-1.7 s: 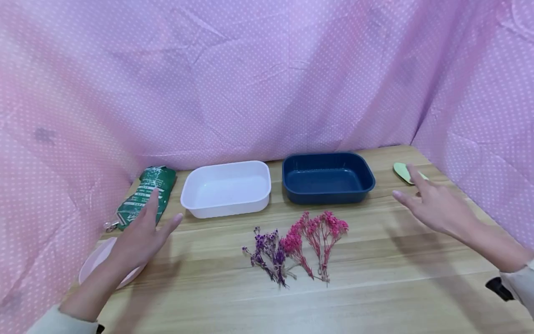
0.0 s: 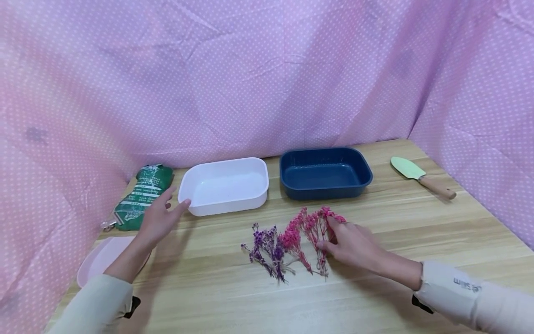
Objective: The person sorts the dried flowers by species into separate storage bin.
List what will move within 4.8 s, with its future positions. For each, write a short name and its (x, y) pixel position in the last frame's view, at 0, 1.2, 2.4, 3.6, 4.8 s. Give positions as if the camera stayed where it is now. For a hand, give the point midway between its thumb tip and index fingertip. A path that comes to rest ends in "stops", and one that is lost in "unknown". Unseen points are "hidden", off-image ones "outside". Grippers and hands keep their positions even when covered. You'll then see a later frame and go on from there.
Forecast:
pink dried flower sprig: (329, 230) (329, 201) (278, 167) (231, 164) (234, 182)
right hand: (322, 233) (337, 212) (282, 174) (234, 171) (238, 169)

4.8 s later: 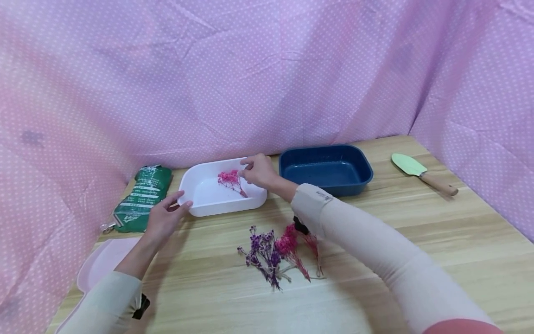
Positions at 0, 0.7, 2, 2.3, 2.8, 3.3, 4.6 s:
pink dried flower sprig: (313, 244) (313, 244) (310, 238) (310, 238) (316, 217) (315, 216) (275, 177)
pink dried flower sprig: (291, 251) (291, 251) (291, 251) (291, 251) (301, 233) (308, 233) (306, 238)
right hand: (236, 168) (282, 181) (308, 245) (310, 243) (322, 226) (323, 224) (276, 185)

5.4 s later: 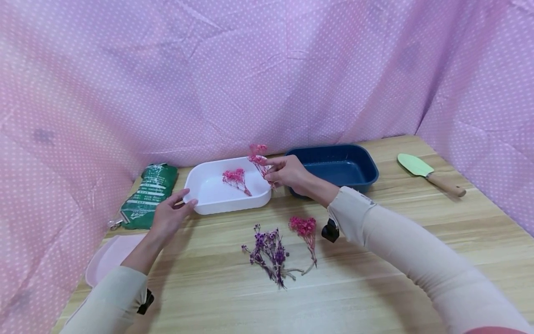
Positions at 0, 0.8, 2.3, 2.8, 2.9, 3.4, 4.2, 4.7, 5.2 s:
pink dried flower sprig: (264, 167) (246, 165) (247, 195) stops
pink dried flower sprig: (306, 234) (306, 234) (306, 234) (306, 234) (306, 234) (315, 242) (321, 231) (310, 209) (289, 190)
left hand: (187, 195) (187, 195) (190, 215) stops
right hand: (260, 171) (246, 172) (328, 211) (337, 235) (338, 239) (335, 266) (338, 237) (324, 217) (300, 197)

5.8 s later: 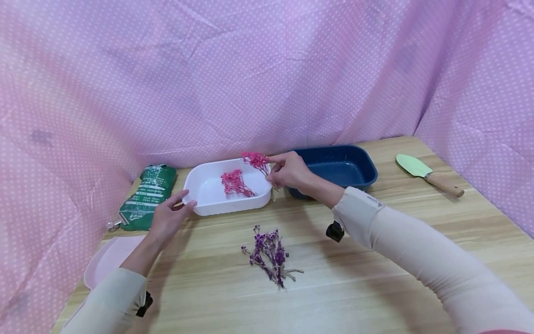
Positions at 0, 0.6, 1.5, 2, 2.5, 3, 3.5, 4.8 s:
pink dried flower sprig: (261, 167) (247, 163) (248, 182) stops
left hand: (186, 196) (186, 196) (186, 196) (186, 196) (186, 196) (177, 196) (192, 223) (220, 242)
right hand: (263, 169) (249, 165) (268, 158) (322, 178) (351, 195) (367, 192) (382, 178) (374, 171)

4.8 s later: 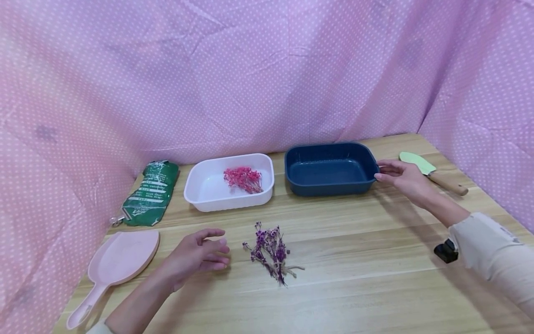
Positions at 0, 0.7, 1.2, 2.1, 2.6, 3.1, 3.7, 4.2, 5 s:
purple dried flower sprig: (259, 252) (259, 252) (261, 250) (254, 222) (266, 206) (279, 180) (294, 163) (306, 170) (304, 173)
left hand: (221, 239) (236, 255) (258, 257) (252, 230) (265, 212) (280, 184) (296, 167) (297, 163) (256, 211)

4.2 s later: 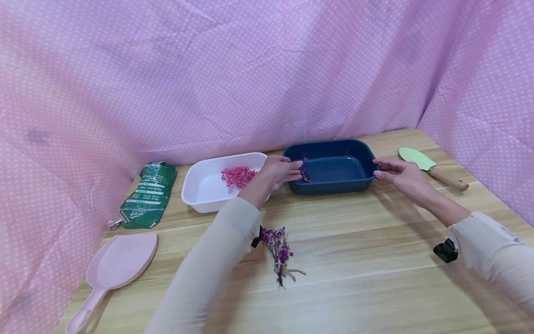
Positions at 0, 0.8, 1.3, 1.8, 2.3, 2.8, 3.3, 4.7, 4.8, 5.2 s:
purple dried flower sprig: (275, 244) (275, 244) (275, 244) (275, 244) (280, 244) (278, 243) (273, 219) (278, 216) (282, 215) (275, 209)
purple flower sprig with twine: (281, 263) (281, 263) (281, 263) (281, 263) (282, 268) (274, 268) (279, 264) (297, 247) (295, 253) (306, 253)
left hand: (295, 162) (253, 211) (249, 237) (264, 245) (275, 250) (275, 250) (272, 224) (287, 234) (287, 233) (282, 222)

